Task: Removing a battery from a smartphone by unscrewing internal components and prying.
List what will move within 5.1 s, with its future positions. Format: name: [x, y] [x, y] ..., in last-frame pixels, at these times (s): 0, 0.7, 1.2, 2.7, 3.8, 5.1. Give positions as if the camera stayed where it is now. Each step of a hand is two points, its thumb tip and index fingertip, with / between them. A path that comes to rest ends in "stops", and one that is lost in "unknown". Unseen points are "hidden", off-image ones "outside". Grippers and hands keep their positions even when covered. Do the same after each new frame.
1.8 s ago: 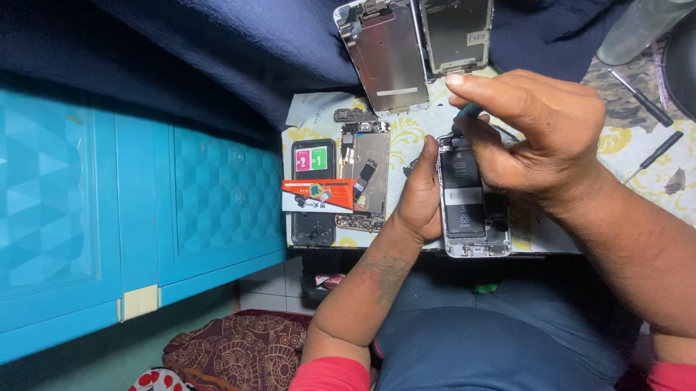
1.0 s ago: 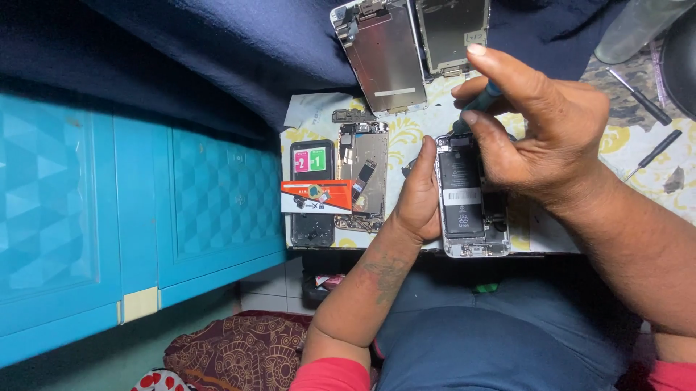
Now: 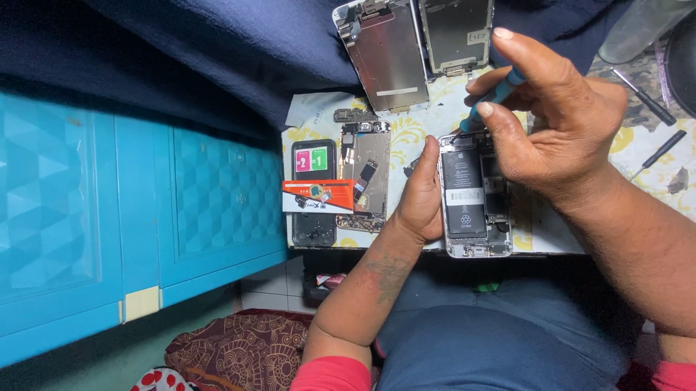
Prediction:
blue precision screwdriver: [492, 100] [495, 101] [495, 101] [495, 104] [483, 114] [488, 108]
right hand: [487, 92]/[504, 39] [492, 92]/[507, 42] [491, 93]/[507, 42] [492, 93]/[502, 48] [480, 111]/[477, 74] [484, 101]/[483, 66]

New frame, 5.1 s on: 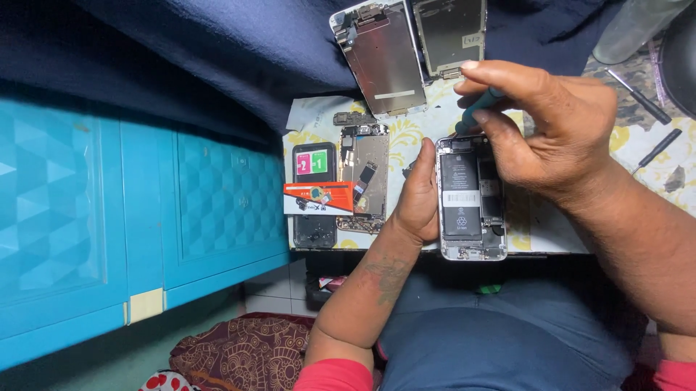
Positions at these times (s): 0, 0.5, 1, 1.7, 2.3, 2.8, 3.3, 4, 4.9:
left hand: [428, 140]/[478, 126] [428, 139]/[479, 129] [428, 140]/[479, 129] [428, 138]/[479, 128] [428, 138]/[479, 127] [430, 139]/[481, 129] [431, 139]/[491, 139] [437, 144]/[488, 146] [433, 140]/[490, 138]
right hand: [475, 102]/[473, 68] [484, 102]/[482, 62] [486, 97]/[481, 64] [485, 104]/[479, 70] [484, 104]/[478, 73] [487, 111]/[470, 91] [472, 122]/[449, 112] [483, 136]/[433, 115] [486, 128]/[441, 110]

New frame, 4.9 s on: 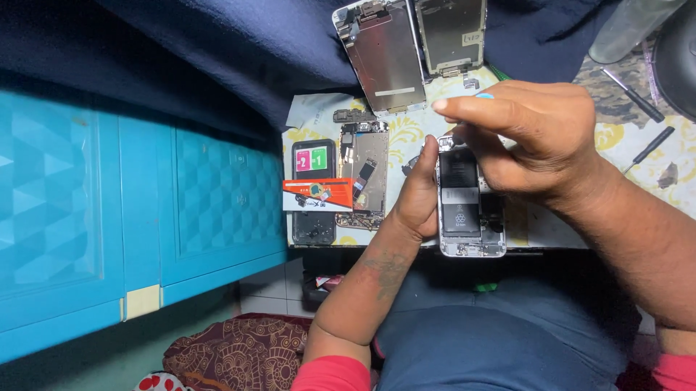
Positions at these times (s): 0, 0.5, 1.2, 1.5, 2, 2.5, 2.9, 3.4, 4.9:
blue precision screwdriver: [474, 109] [469, 117] [460, 134] [472, 125] [464, 127] [462, 130] [470, 121] [471, 118] [476, 118]
left hand: [434, 136]/[489, 134] [433, 135]/[493, 133] [427, 135]/[491, 137] [426, 129]/[500, 142] [427, 133]/[481, 118] [426, 131]/[480, 108] [427, 132]/[478, 117] stops
right hand: [487, 123]/[443, 104] [477, 112]/[463, 76] [474, 130]/[452, 111] [456, 134]/[447, 127] [478, 124]/[459, 95] [471, 117]/[457, 107] [477, 115]/[464, 87] [478, 107]/[466, 85] [481, 107]/[471, 84]

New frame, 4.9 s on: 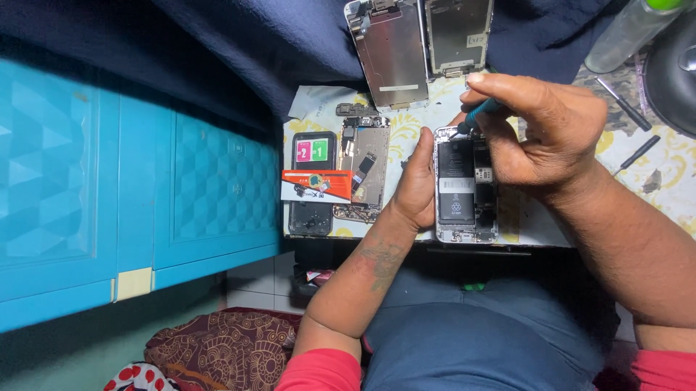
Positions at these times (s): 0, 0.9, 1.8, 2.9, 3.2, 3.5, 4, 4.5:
opened smartphone with black battery: [465, 185] [465, 184] [465, 184] [480, 179] [483, 176] stops
blue precision screwdriver: [478, 112] [482, 110] [487, 106] [522, 83] [525, 79] [525, 78] [515, 83] [505, 87]
left hand: [426, 128]/[474, 112] [422, 128]/[471, 115] [423, 126]/[474, 112] [456, 142]/[474, 128] [457, 149]/[456, 118] [456, 149]/[454, 123] [431, 155]/[427, 126] [421, 153]/[410, 128]
right hand: [483, 102]/[477, 79] [485, 99]/[481, 75] [493, 96]/[492, 61] [532, 68]/[562, 14] [536, 67]/[568, 7] [535, 64]/[568, 8] [525, 67]/[550, 14] [515, 72]/[533, 20]

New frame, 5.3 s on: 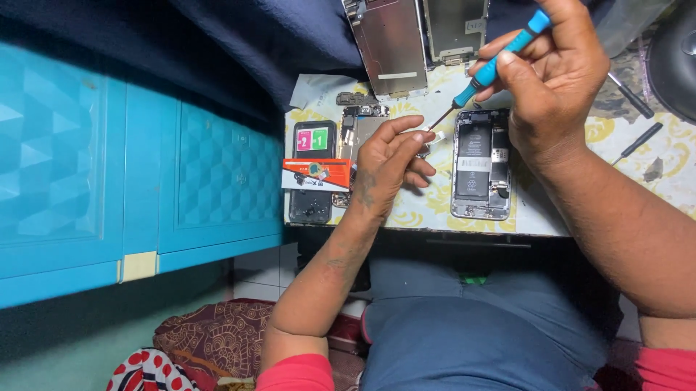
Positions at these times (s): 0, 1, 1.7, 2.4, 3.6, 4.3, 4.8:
blue precision screwdriver: [489, 71] [494, 67] [491, 69] [502, 64] [501, 60] [476, 79] [460, 92]
left hand: [422, 135]/[423, 121] [418, 134]/[420, 135] [380, 122]/[380, 118] [399, 131]/[395, 117] [479, 184]/[471, 154] [478, 182]/[467, 160] [460, 180]/[459, 156]
right hand: [503, 55]/outside [515, 47]/[531, 5] [508, 51]/[522, 6] [521, 38]/[523, 30] [506, 36]/[510, 43] [484, 76]/[465, 48] [475, 94]/[441, 70]

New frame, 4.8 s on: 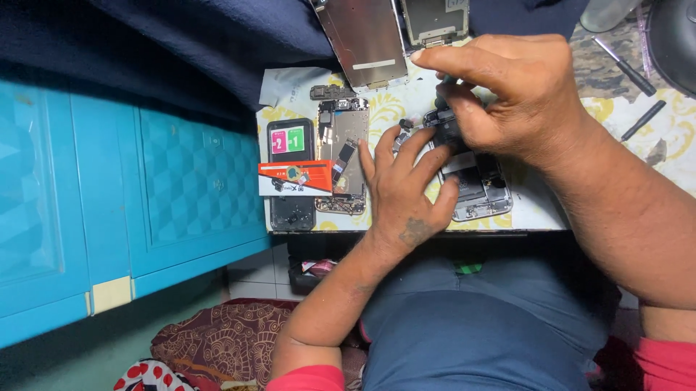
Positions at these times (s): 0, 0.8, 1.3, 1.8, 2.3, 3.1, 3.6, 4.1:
opened smartphone with black battery: [470, 163] [469, 161] [470, 162] [467, 152] stops
blue precision screwdriver: [446, 85] [442, 71] [450, 73] [465, 55] [469, 56] [529, 137] [518, 128] [526, 137]
left hand: [451, 179]/[449, 154] [472, 219]/[473, 177] [513, 220]/[478, 153] [483, 203]/[456, 147] [465, 202]/[457, 148] [466, 197]/[447, 143] [466, 197]/[444, 144] [475, 197]/[455, 152]
right hand: [463, 86]/[422, 62] [462, 84]/[418, 37] [462, 86]/[424, 49] [472, 66]/[443, 20] [472, 63]/[453, 6] [545, 166]/[501, 145] [528, 170]/[512, 138] [538, 154]/[509, 108]

